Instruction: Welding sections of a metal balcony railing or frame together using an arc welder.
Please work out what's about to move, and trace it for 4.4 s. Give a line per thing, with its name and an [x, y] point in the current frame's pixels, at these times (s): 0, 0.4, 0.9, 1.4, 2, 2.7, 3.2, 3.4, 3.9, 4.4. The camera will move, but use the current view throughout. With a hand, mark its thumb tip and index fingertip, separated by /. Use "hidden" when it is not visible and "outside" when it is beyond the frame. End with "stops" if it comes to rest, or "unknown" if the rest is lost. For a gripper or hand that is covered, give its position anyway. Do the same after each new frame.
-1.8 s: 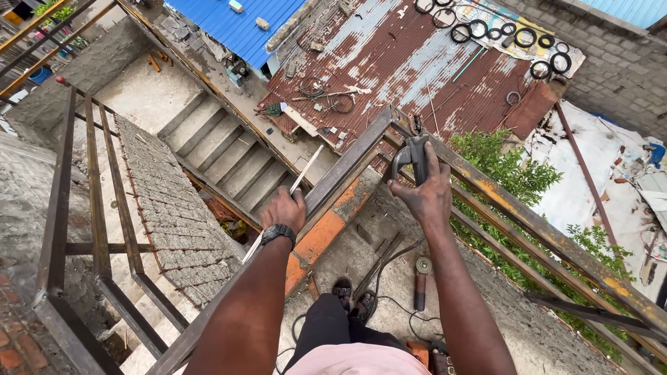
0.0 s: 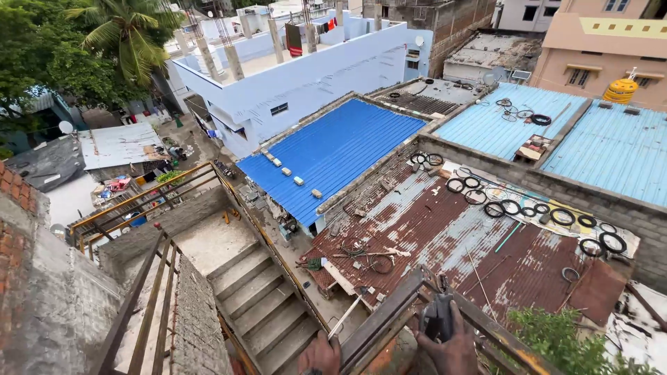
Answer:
black electrode holder: [439, 312] [461, 330] [457, 345] [465, 344] [456, 317] [456, 316] [461, 318] stops
right hand: [418, 332]/[457, 298] [432, 361]/[474, 321] outside/[475, 336] outside/[481, 335] [431, 349]/[470, 306] [431, 347]/[470, 306] [434, 350]/[473, 308] stops

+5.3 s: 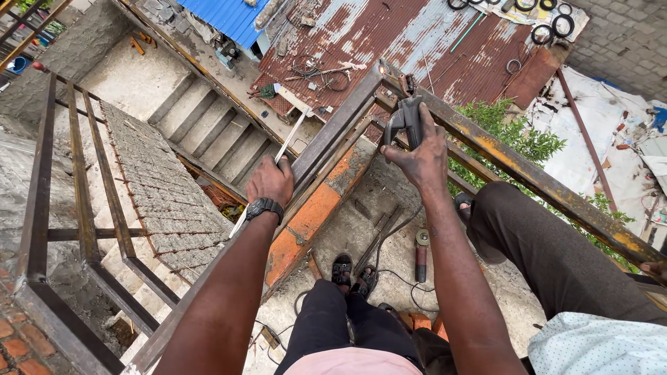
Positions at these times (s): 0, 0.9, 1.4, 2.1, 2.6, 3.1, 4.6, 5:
black electrode holder: [409, 119] [409, 119] [408, 118] [401, 105] [401, 106] stops
right hand: [384, 154]/[424, 105] [384, 154]/[424, 104] [383, 154]/[422, 104] [379, 141]/[415, 89] [379, 142]/[414, 91] [380, 140]/[418, 91] [377, 147]/[414, 97] [377, 144]/[415, 96]

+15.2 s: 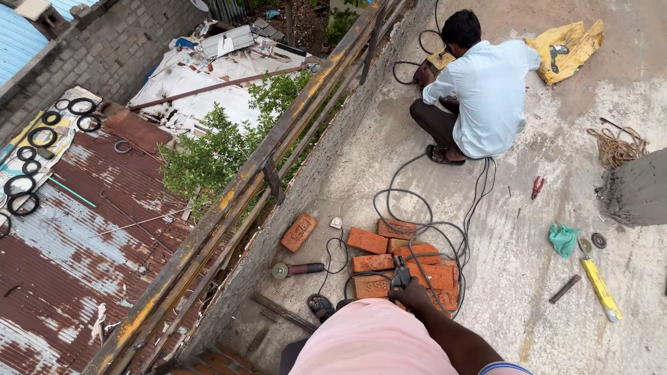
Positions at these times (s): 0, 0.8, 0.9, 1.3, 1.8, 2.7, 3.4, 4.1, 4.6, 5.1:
black electrode holder: [400, 277] [400, 259] [394, 232] [255, 204] outside [147, 369] [136, 374] stops
right hand: [390, 298]/[409, 285] [388, 277]/[407, 260] [383, 255]/[394, 238] [254, 229]/[243, 167] outside/[109, 368] outside/[132, 356] outside/[132, 355] stops

